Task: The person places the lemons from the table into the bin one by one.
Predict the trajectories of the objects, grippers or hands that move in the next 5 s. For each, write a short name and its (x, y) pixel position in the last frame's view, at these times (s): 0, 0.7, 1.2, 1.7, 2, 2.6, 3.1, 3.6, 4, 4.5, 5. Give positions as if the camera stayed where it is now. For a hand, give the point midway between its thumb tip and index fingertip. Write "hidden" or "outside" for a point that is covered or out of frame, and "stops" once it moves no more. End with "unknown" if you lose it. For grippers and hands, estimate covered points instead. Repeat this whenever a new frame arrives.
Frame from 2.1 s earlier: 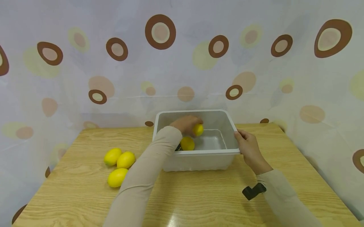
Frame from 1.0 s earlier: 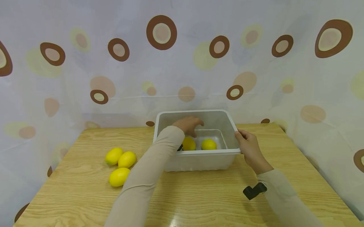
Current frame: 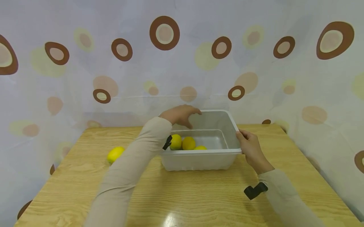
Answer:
yellow lemon: (123, 176) (123, 176) (123, 176) (123, 176) (123, 176) (126, 175) (126, 175) (127, 173) (131, 165) (145, 149) (173, 128)
left hand: (200, 121) (180, 121) (161, 133) (142, 159) (135, 169) (136, 172) (135, 173) (136, 171) (140, 163) (151, 146) (177, 128)

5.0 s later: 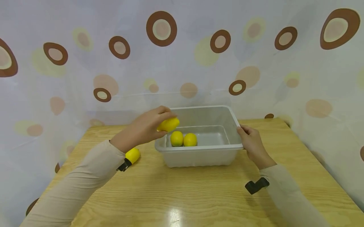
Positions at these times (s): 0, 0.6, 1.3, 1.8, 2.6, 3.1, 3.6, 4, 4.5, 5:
yellow lemon: (169, 124) (192, 113) (201, 103) (198, 111) (200, 125) (198, 128) (197, 126) (196, 127) (210, 134) (210, 134)
left hand: (176, 124) (197, 113) (207, 106) (204, 113) (205, 126) (203, 129) (203, 128) stops

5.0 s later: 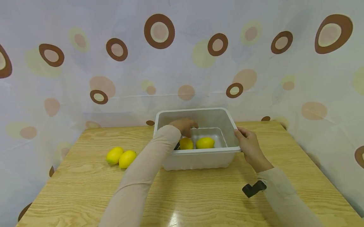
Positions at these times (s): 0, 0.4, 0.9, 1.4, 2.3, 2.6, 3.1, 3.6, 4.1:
left hand: (197, 131) (201, 131) (202, 120) (201, 116) (163, 120) (151, 130) (145, 149) (142, 156) (142, 156)

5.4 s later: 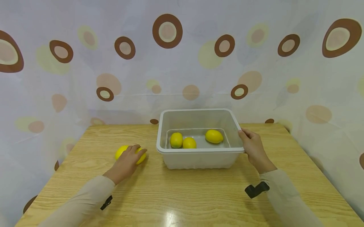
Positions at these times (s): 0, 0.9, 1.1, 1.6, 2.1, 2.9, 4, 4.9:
yellow lemon: (138, 156) (139, 154) (139, 153) (137, 141) (142, 126) (173, 105) (207, 106) (207, 123)
left hand: (148, 155) (150, 153) (149, 152) (146, 139) (151, 125) (181, 106) (213, 107) (212, 124)

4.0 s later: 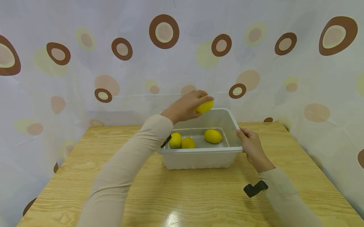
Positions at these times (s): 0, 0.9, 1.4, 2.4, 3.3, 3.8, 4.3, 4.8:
yellow lemon: (204, 105) (205, 123) (198, 128) (199, 138) stops
left hand: (211, 107) (210, 123) (202, 129) (200, 131) (200, 133) (205, 122) (193, 117) (157, 129)

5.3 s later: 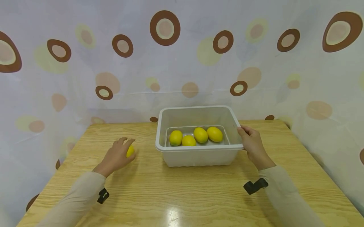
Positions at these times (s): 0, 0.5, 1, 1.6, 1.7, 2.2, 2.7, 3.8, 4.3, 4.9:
yellow lemon with green tip: (129, 151) (128, 152) (128, 152) (127, 149) (126, 146) (142, 125) (159, 111) (187, 99) (199, 98) (197, 108)
left hand: (141, 145) (138, 148) (138, 149) (136, 146) (135, 142) (151, 124) (167, 110) (194, 98) (206, 98) (202, 109)

